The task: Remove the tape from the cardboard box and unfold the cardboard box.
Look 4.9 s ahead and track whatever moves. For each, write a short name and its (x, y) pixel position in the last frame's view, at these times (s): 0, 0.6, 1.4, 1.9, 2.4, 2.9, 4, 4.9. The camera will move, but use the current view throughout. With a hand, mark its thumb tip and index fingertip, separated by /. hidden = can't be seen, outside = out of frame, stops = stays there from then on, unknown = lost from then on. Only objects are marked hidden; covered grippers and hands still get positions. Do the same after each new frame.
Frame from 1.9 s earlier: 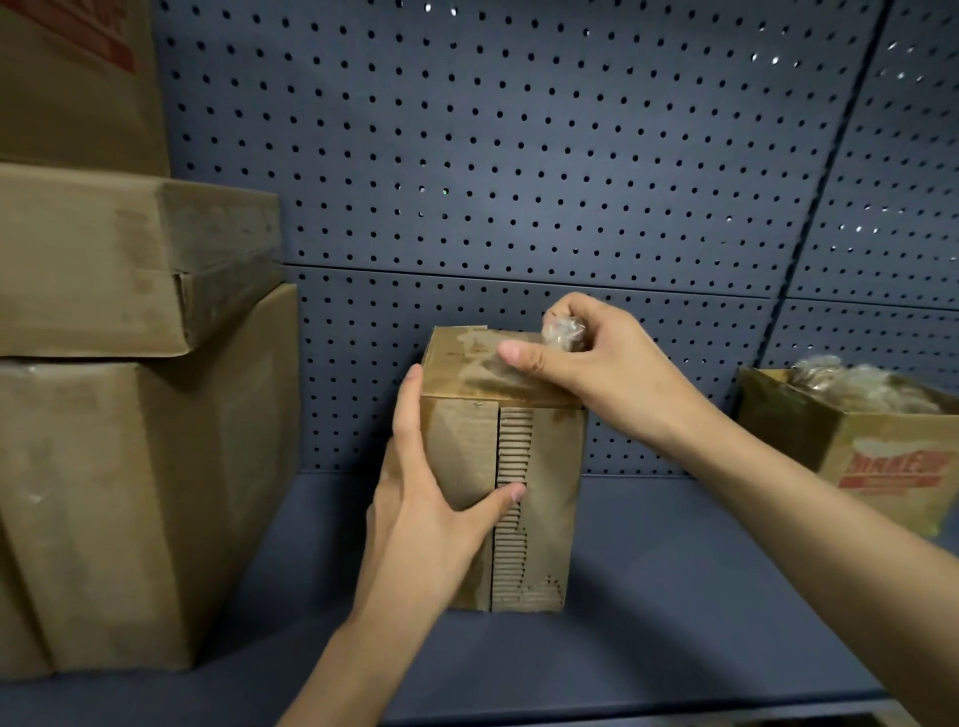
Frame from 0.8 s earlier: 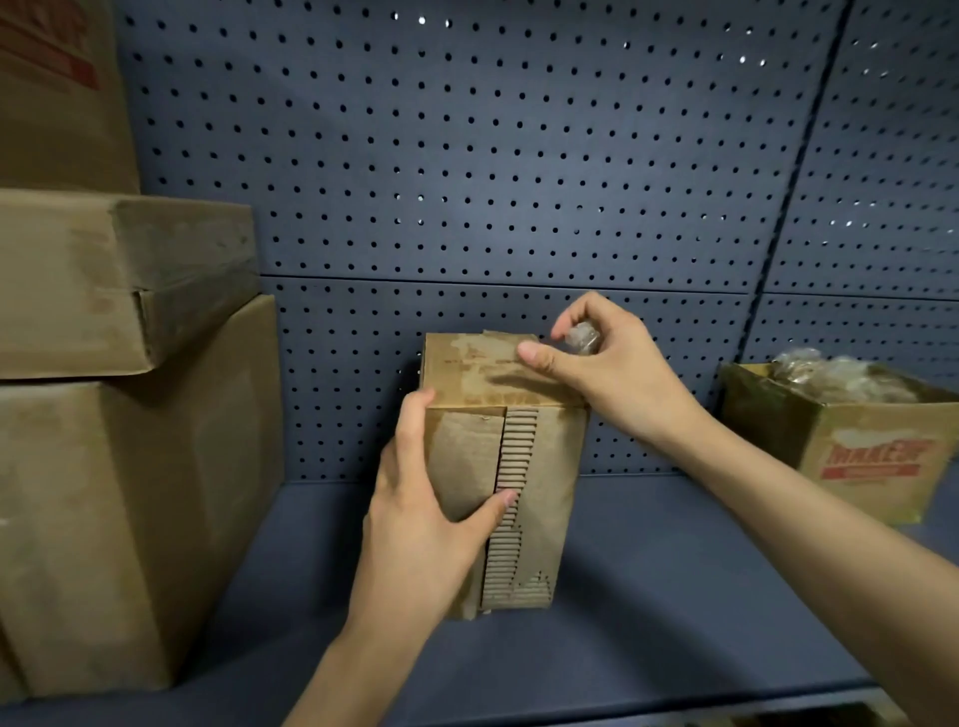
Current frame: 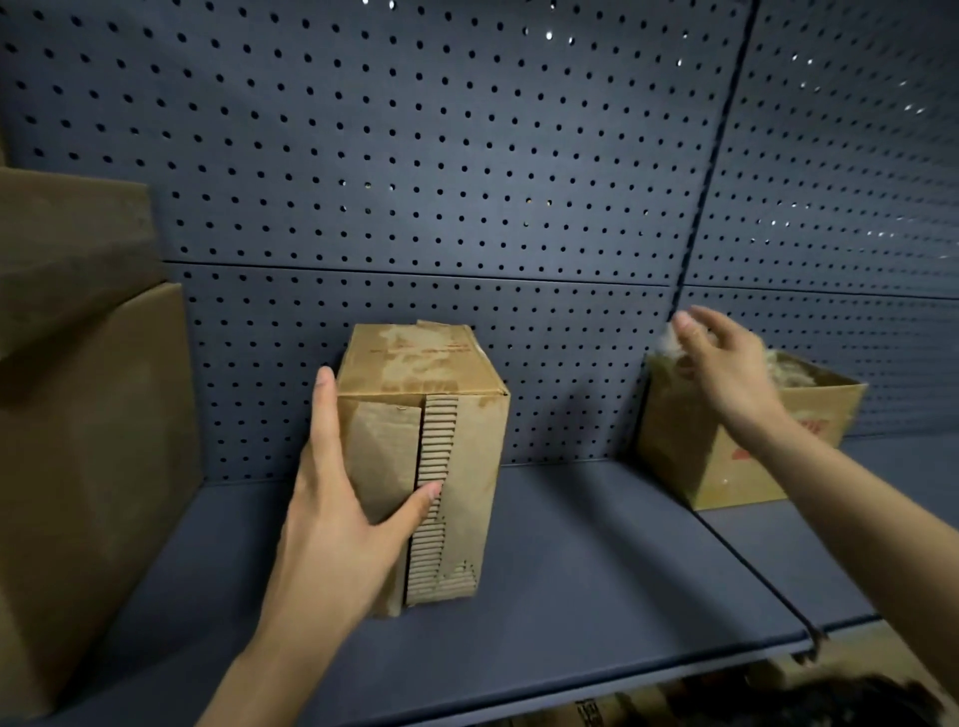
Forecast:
cardboard box with red MAKEUP print and torn flap: (423, 457) (423, 459) (419, 463) (419, 464) (411, 461) (428, 455) (383, 466) (415, 501)
crumpled wad of clear tape: (674, 342) (711, 349) hidden hidden hidden hidden hidden hidden
left hand: (448, 489)/(314, 359) (441, 492)/(314, 365) (428, 509)/(343, 367) (419, 526)/(354, 375) (417, 517)/(367, 363) (384, 500)/(368, 420) (338, 533)/(237, 433) (286, 610)/(320, 475)
right hand: (682, 315)/(678, 311) (712, 356)/(722, 374) (429, 452)/(434, 355) (429, 486)/(437, 380) (435, 478)/(453, 357) (470, 419)/(443, 356) (542, 448)/(551, 486) (553, 522)/(525, 460)

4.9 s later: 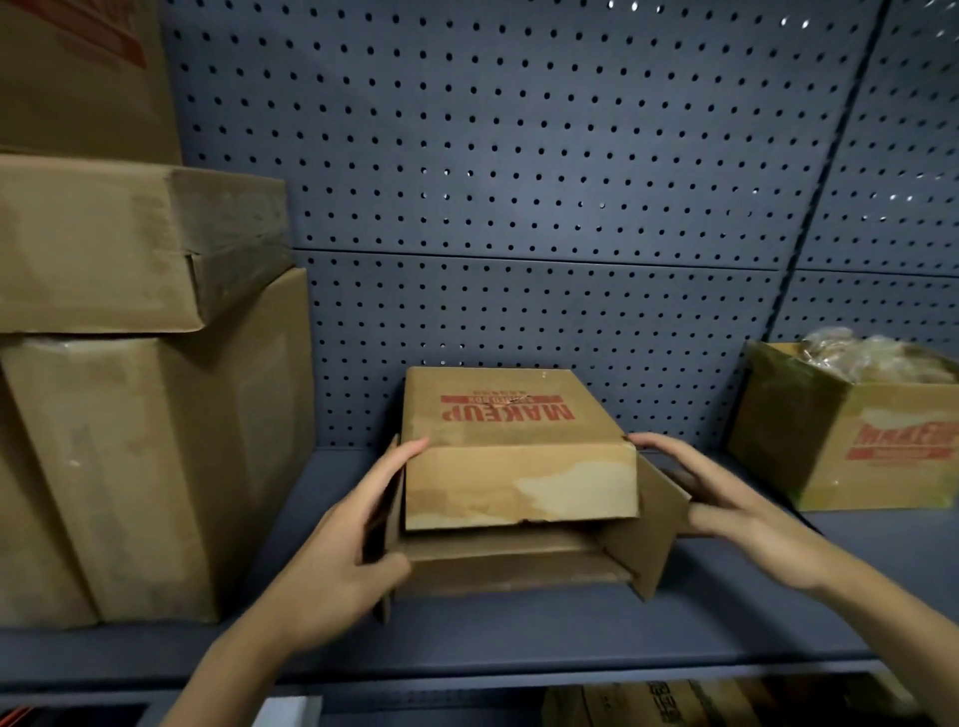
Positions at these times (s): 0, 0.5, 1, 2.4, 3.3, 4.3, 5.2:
cardboard box with red MAKEUP print and torn flap: (517, 472) (512, 472) (515, 450) (525, 399) (512, 386) (521, 457) (513, 481)
left hand: (402, 559)/(436, 441) (398, 409)/(394, 392) (405, 441)/(404, 388) (440, 397)/(410, 324) (410, 421)/(396, 383) (470, 486)/(387, 411) (453, 519)/(373, 387)
right hand: (652, 504)/(623, 442) (597, 396)/(587, 421) (604, 414)/(590, 401) (634, 380)/(652, 305) (667, 414)/(666, 440) (573, 453)/(630, 324) (587, 491)/(726, 320)

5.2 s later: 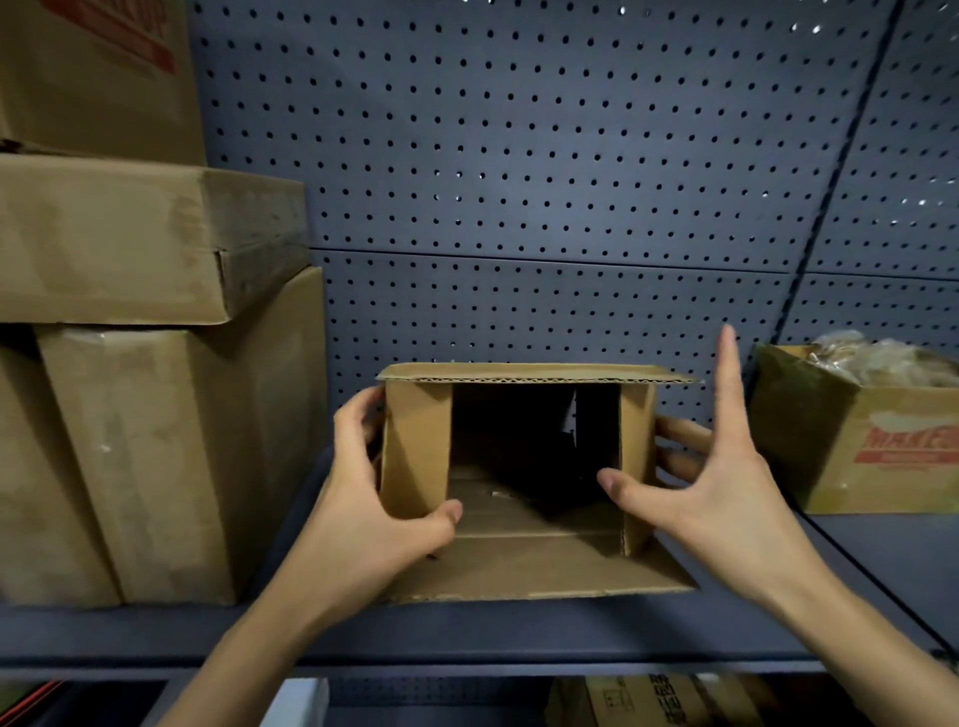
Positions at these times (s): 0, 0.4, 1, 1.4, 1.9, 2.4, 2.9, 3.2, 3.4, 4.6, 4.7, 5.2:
cardboard box with red MAKEUP print and torn flap: (521, 472) (533, 486) (564, 509) (589, 524) (566, 555) (553, 548) (546, 544) (544, 537) (549, 543) (902, 606) outside outside
left hand: (462, 509)/(388, 379) (395, 561)/(382, 405) (467, 623)/(459, 473) (515, 586)/(529, 498) (517, 582)/(542, 567) (525, 545)/(520, 497) (521, 550)/(516, 496) (510, 529)/(487, 479) (499, 534)/(437, 472) (762, 576)/(722, 451) (842, 611)/(795, 475) outside
right hand: (594, 484)/(731, 319) (658, 507)/(647, 398) (722, 549)/(675, 501) (705, 472)/(674, 449) (620, 537)/(606, 477) (564, 531)/(553, 490) (553, 524)/(540, 485) (594, 495)/(594, 475) (619, 501)/(659, 468) outside outside outside

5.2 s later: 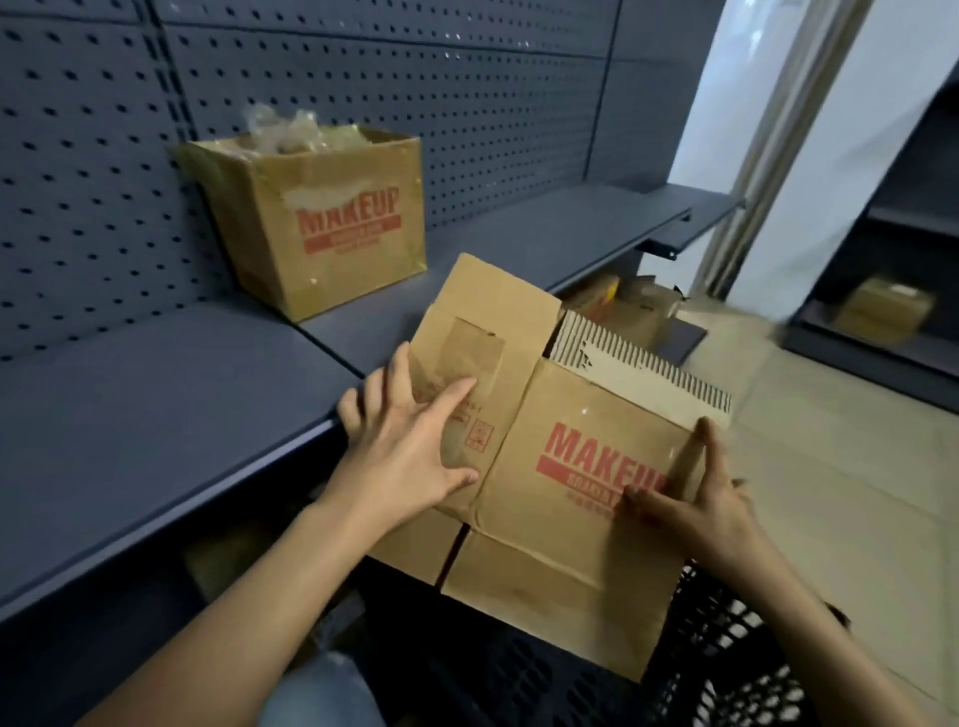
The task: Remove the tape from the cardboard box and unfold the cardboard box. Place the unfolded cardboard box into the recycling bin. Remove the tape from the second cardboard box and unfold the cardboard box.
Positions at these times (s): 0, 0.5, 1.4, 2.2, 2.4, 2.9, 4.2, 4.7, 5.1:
cardboard box with red MAKEUP print and torn flap: (547, 465) (579, 568) (551, 651) (551, 648) (551, 648) hidden hidden hidden hidden
left hand: (484, 467)/(473, 367) (520, 563)/(528, 473) (506, 615)/(527, 568) (474, 489)/(479, 468) (382, 478)/(388, 457) outside unknown
right hand: (626, 489)/(699, 417) (647, 595)/(730, 540) (613, 662)/(645, 656) (548, 485)/(548, 478) (459, 449)/(467, 421) outside unknown

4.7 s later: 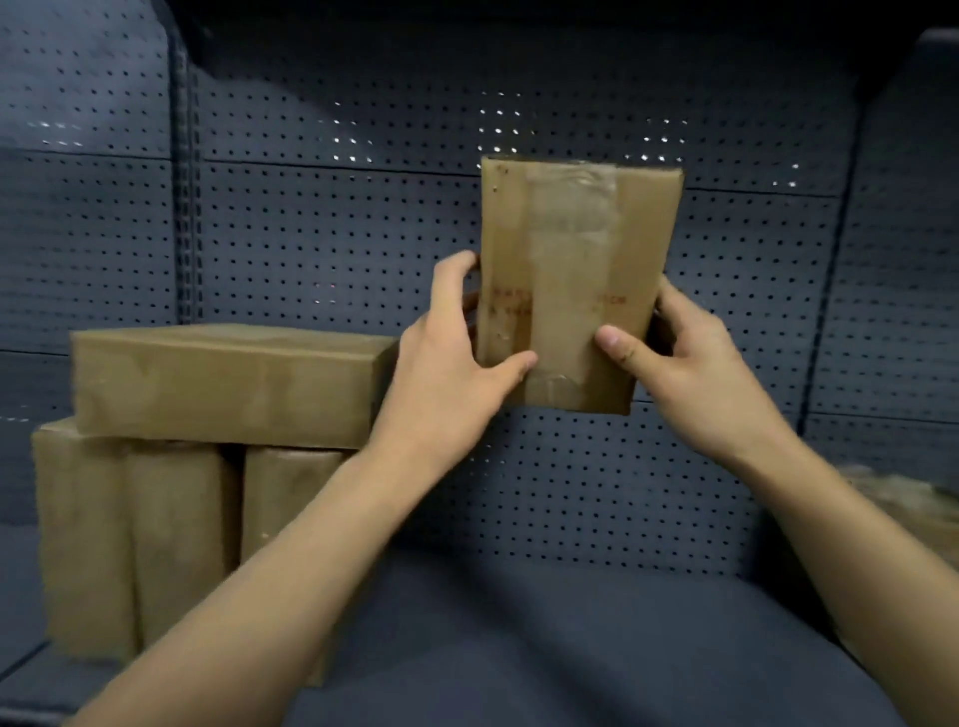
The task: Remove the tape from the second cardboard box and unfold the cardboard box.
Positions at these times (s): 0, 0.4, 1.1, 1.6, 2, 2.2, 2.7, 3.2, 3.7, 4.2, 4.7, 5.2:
small cardboard box with pale tape marks: (574, 285) (596, 537) (576, 577) stops
strip of clear packing tape: (574, 198) (579, 450) (567, 512) (567, 512) (567, 512) (569, 513) (572, 514) (576, 494) (599, 462) (587, 450) (560, 488) (563, 490)
left hand: (540, 357)/(485, 251) (581, 609)/(529, 508) (568, 629)/(536, 490) (565, 626)/(545, 511) (564, 627)/(545, 511) (565, 628)/(545, 512) (569, 629)/(546, 515) (564, 604)/(552, 518) stops
right hand: (598, 325)/(601, 262) (626, 585)/(632, 511) (594, 587)/(603, 507) (609, 595)/(598, 546) (603, 576)/(601, 567) (603, 564)/(603, 565) (610, 514)/(609, 523) (615, 481)/(610, 484) (653, 453)/(645, 454) (620, 434)/(589, 420) (565, 505)/(555, 493) (572, 491)/(560, 493)

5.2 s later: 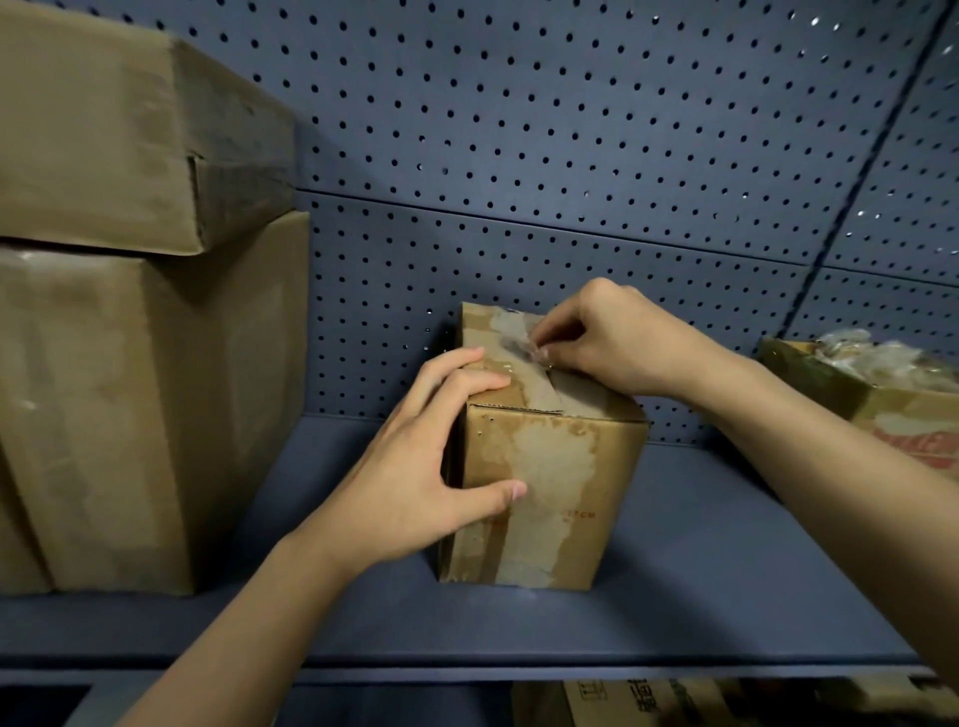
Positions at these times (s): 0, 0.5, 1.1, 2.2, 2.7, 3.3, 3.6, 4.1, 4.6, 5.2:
small cardboard box with pale tape marks: (542, 450) (544, 448) (541, 447) (549, 445) (558, 440) (559, 439) (557, 413) (535, 394) (530, 407) (513, 413)
strip of clear packing tape: (527, 346) (539, 330) (543, 332) (569, 275) (554, 281) (548, 281) (558, 250) (593, 200) (587, 242) (565, 272)
left hand: (531, 492)/(520, 385) (531, 493)/(520, 388) (533, 494)/(520, 382) (534, 503)/(523, 397) (536, 520)/(524, 405) (522, 469)/(519, 409) (533, 399)/(493, 333) (539, 430)/(483, 327) (533, 452)/(460, 331) (508, 485)/(438, 373)
right hand: (543, 347)/(525, 349) (573, 302)/(544, 306) (528, 315)/(544, 345) (585, 257)/(580, 264) (570, 236)/(567, 239) (541, 293)/(537, 258) (555, 262)/(556, 225) (628, 207)/(605, 163) (547, 283)/(545, 215) (580, 255)/(575, 278)

